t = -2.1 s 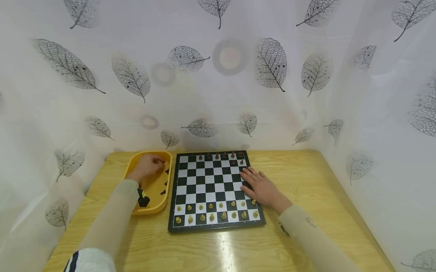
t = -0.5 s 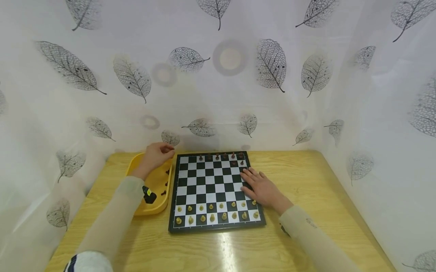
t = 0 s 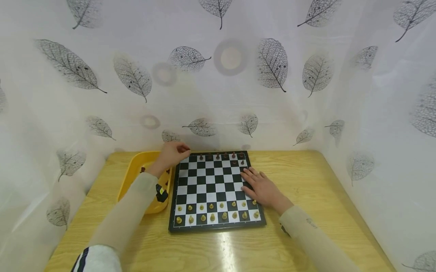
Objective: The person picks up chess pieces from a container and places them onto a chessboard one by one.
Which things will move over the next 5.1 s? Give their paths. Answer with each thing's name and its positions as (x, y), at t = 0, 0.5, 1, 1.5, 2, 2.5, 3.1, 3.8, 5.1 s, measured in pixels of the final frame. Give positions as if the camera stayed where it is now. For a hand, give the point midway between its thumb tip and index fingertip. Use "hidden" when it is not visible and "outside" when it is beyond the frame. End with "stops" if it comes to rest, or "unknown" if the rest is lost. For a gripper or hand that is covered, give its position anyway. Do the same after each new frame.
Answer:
dark brown chess pawn: (188, 150) (202, 153) (213, 155) (221, 159) (224, 161) stops
left hand: (190, 151) (204, 154) (214, 158) (222, 162) (226, 162) (227, 163) (227, 162) (225, 159) (167, 155)

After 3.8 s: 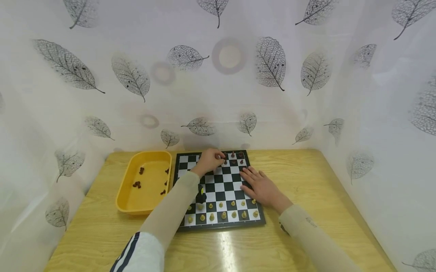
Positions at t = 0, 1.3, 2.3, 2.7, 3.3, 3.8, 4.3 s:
left hand: (224, 159) (165, 155) (164, 165) (166, 167) stops

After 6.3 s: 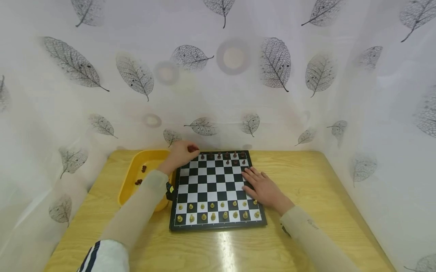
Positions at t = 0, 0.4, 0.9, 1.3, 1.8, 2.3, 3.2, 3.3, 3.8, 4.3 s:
dark brown chess pawn: (198, 150) (206, 152) (214, 158) (217, 160) (219, 160) stops
left hand: (199, 151) (208, 154) (215, 160) (218, 161) (220, 162) (220, 162) (220, 162) (220, 161) (205, 151) (181, 150)

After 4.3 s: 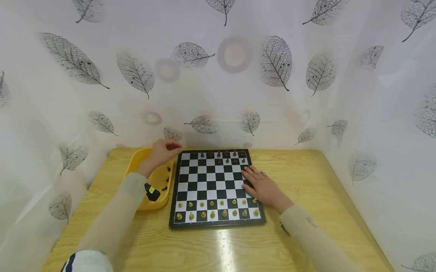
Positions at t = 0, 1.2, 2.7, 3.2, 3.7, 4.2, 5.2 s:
dark brown chess pawn: (168, 169) (168, 169) (168, 167) (167, 159) (168, 147) (177, 144) (206, 154)
left hand: (181, 148) (165, 162) (168, 169) (168, 162) (169, 149) (179, 147) (207, 155)

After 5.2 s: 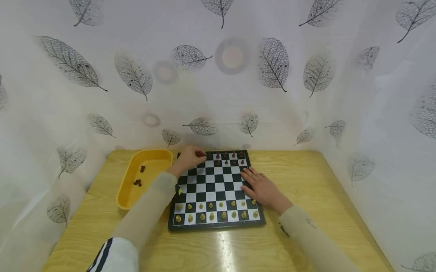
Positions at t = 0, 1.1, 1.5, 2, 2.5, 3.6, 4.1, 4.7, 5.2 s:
left hand: (206, 157) (211, 163) (211, 163) (211, 163) (211, 162) (184, 153) (171, 158) (166, 166) (164, 173)

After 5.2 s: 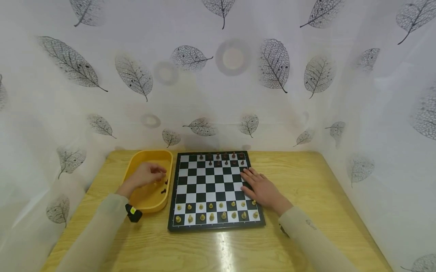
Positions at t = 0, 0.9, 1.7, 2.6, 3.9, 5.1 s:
dark brown chess pawn: (166, 182) (166, 182) (166, 181) (164, 175) (178, 155) (200, 158)
left hand: (164, 174) (167, 179) (166, 182) (165, 175) (178, 156) (200, 160)

